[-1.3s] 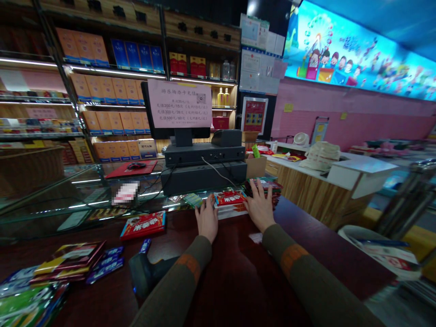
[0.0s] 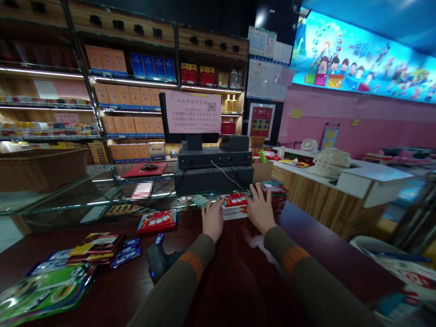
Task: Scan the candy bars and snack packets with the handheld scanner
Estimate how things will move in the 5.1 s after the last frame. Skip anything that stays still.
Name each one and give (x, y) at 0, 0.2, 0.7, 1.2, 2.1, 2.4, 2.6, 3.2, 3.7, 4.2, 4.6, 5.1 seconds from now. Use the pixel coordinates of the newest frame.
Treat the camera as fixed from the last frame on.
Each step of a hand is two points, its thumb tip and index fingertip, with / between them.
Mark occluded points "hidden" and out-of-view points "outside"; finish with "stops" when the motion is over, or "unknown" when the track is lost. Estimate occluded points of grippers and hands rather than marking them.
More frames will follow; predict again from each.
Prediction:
red snack box: (157, 219) (157, 219) (157, 219) (157, 219) (157, 219) (157, 220) (158, 220) (163, 215) (160, 216) (167, 217) (168, 220) (167, 221)
left hand: (219, 212)/(224, 199) (212, 211)/(217, 199) (181, 210)/(188, 200) (151, 217)/(157, 208) (147, 229)/(144, 220) (145, 231)/(145, 219) (140, 230)/(145, 215) (144, 222)/(151, 215) (142, 219)/(145, 214) (153, 229)/(149, 205) (153, 230)/(152, 207) (152, 231)/(153, 210)
right hand: (249, 205)/(246, 197) (240, 205)/(238, 200) (216, 211)/(213, 204) (195, 216)/(192, 211) (176, 225)/(175, 222) (174, 226)/(174, 223) (175, 224)/(175, 224) (186, 216)/(185, 217) (182, 216)/(182, 214) (189, 207)/(188, 210) stops

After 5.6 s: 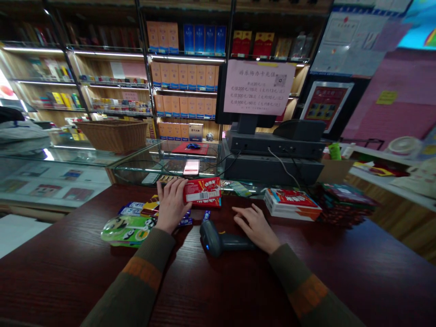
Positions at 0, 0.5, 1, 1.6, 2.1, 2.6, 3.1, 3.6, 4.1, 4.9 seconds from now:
black handheld barcode scanner: (221, 242) (223, 241) (224, 232) (224, 233) (218, 244) stops
red snack box: (202, 189) (195, 187) (195, 188) (195, 187) (194, 188) (196, 188) (206, 192) (210, 195) (212, 194) (229, 189)
left hand: (190, 200)/(188, 180) (184, 198)/(181, 179) (184, 198)/(183, 179) (183, 197)/(181, 179) (184, 197)/(180, 179) (185, 197)/(183, 180) (193, 202)/(193, 183) (195, 203)/(196, 184) (197, 202)/(197, 181) (207, 198)/(208, 189)
right hand: (235, 218)/(231, 210) (228, 258)/(221, 227) (230, 243)/(223, 222) (229, 243)/(224, 226) (225, 259)/(216, 228) (230, 222)/(224, 212) (231, 200)/(229, 190) (228, 199)/(226, 187) (229, 199)/(228, 188) (245, 199)/(246, 196)

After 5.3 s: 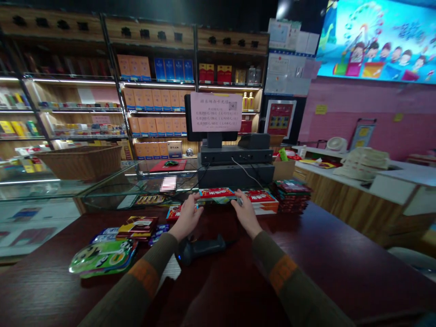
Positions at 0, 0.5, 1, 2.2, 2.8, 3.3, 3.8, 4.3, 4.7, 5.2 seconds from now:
red snack box: (216, 194) (240, 192) (254, 196) stops
right hand: (233, 200)/(233, 194) (258, 200)/(257, 193) (273, 205)/(271, 196) (274, 207)/(276, 197) (274, 208)/(276, 197) (271, 207)/(270, 195) (244, 205)/(241, 195) (218, 207)/(215, 199) (204, 213)/(200, 206) (200, 220)/(198, 216)

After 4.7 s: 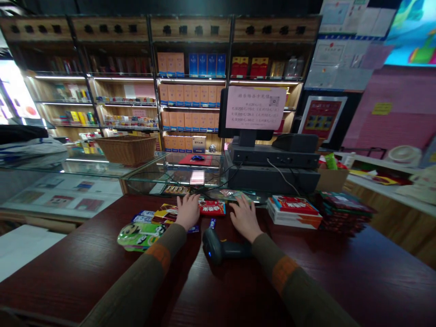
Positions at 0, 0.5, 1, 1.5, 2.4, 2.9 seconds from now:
red snack box: (211, 207) (211, 207) (211, 207) (219, 209) (223, 209) (224, 212)
left hand: (196, 206)/(201, 196) (199, 212)/(197, 199) (196, 211)/(199, 199) (203, 207)/(207, 205) (207, 212)/(204, 191) (208, 218)/(210, 196)
right hand: (233, 213)/(229, 205) (228, 219)/(225, 214) (228, 217)/(225, 215) (238, 211)/(234, 214) (243, 205)/(241, 209) (243, 204)/(240, 208)

